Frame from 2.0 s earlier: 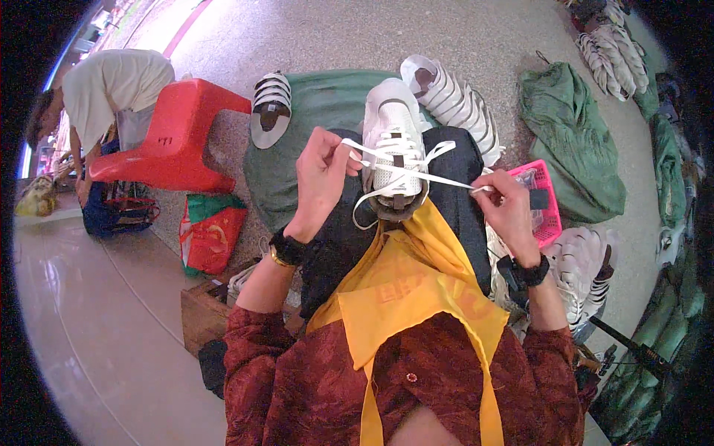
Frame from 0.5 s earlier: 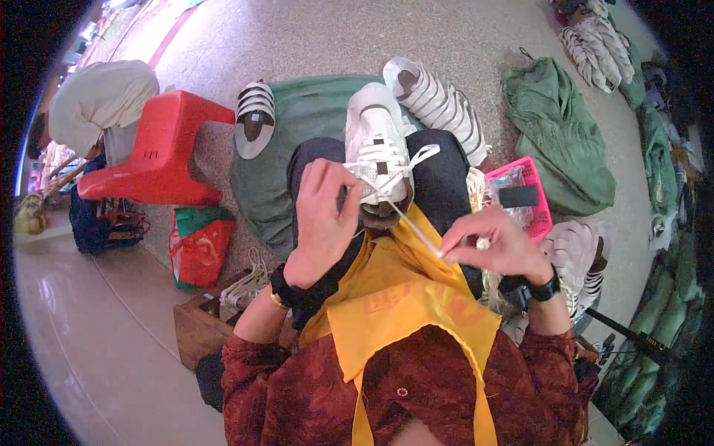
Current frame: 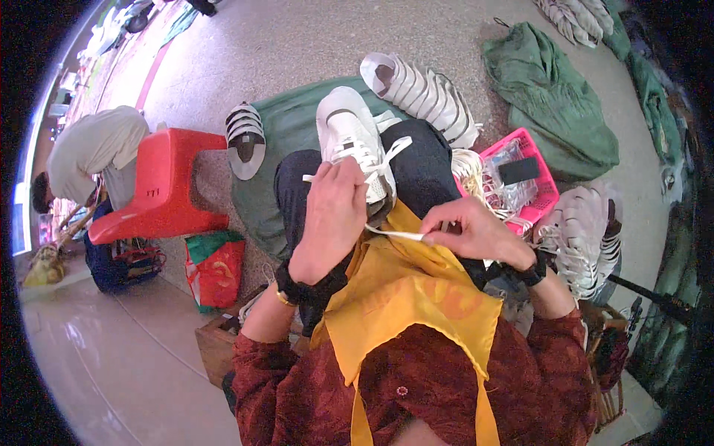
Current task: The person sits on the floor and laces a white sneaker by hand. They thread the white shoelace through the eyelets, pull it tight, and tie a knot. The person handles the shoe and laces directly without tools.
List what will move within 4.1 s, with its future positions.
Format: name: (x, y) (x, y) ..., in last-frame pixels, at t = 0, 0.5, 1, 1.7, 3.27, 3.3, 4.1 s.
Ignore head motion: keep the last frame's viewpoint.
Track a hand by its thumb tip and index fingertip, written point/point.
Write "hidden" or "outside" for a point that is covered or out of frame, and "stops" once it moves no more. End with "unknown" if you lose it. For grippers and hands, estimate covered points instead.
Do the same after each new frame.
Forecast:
left hand: (362, 186)/(357, 181) (335, 193)/(321, 196) (305, 226)/(296, 230) (292, 228)/(281, 232) (277, 228)/(270, 233) (277, 228)/(269, 233) (262, 240)/(256, 238)
right hand: (429, 239)/(425, 234) (459, 207)/(457, 203) (407, 151)/(403, 137) (409, 156)/(403, 160) (425, 179)/(421, 171) (425, 183)/(421, 175) (490, 171)/(482, 161)

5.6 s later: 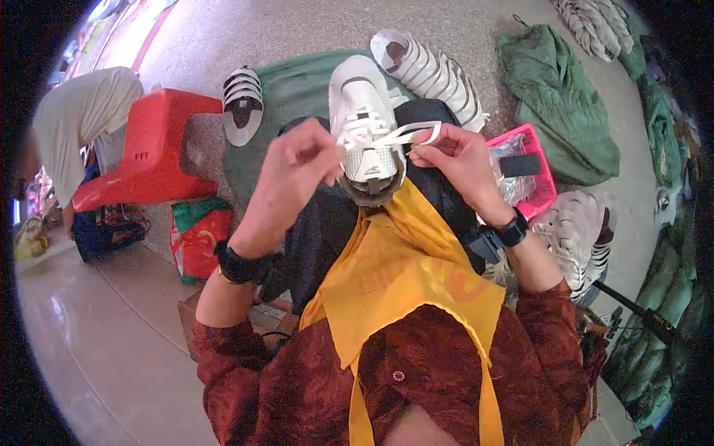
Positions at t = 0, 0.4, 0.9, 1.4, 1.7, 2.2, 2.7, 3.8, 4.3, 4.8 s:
white shoelace: (368, 135) (368, 137) (368, 137) (367, 137) (368, 137) (366, 139) (348, 133) (369, 138) stops
left hand: (342, 149)/(339, 157) (343, 180)/(339, 186) (329, 178)/(326, 186) (322, 180)/(316, 184) (320, 183)/(316, 183) (327, 166)/(326, 165) (331, 155)/(326, 159) (340, 159)/(328, 166) (343, 170)/(335, 167) (341, 165)/(335, 161)
right hand: (419, 146)/(417, 143) (411, 150)/(412, 146) (412, 146)/(411, 141) (407, 155)/(408, 151) (411, 154)/(408, 147) (413, 175)/(413, 165) (378, 136)/(364, 110) (407, 172)/(411, 156) (405, 166)/(409, 153) (415, 167)/(408, 154)

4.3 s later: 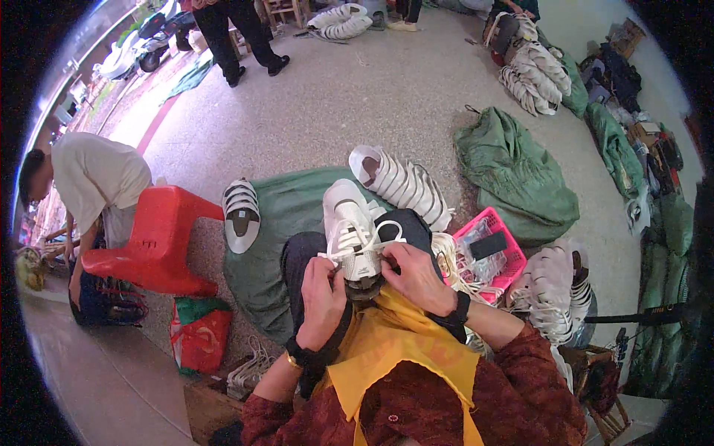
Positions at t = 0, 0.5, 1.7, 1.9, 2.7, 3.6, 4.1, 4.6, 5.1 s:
white sneaker upper: (351, 231) (348, 233) (350, 234) (350, 233) (351, 234) (317, 245) (351, 243) (313, 221) (321, 168)
white shoelace: (356, 245) (353, 245) (358, 252) (358, 249) (356, 248) (286, 225) (327, 246) (309, 200) (289, 149)
left hand: (338, 273)/(332, 271) (336, 270)/(332, 267) (335, 266)/(331, 264) (334, 264)/(333, 261) (322, 264)/(322, 263) (319, 280)/(309, 271) (358, 299)/(355, 275) (306, 248)/(285, 218) (312, 188)/(296, 162)
right hand: (386, 265)/(387, 255) (393, 265)/(387, 256) (395, 296)/(397, 294) (394, 292)/(396, 286) (390, 254)/(393, 247) (382, 278)/(379, 269) (396, 258)/(394, 252) (395, 228)/(389, 223) (325, 154)/(314, 157)

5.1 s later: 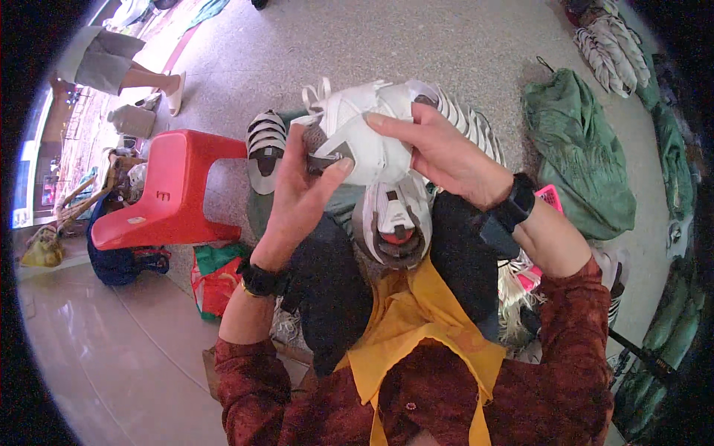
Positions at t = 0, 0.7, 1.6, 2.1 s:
white sneaker upper: (366, 132) (384, 113) (383, 150) (382, 150)
white shoelace: (317, 100) (359, 128) hidden hidden
left hand: (350, 160)/(327, 117) (319, 172)/(313, 165) (325, 185)/(321, 182) (321, 185)/(318, 183)
right hand: (373, 114)/(356, 112) (398, 137)/(398, 122) (421, 161)/(414, 160) (388, 166)/(393, 158)

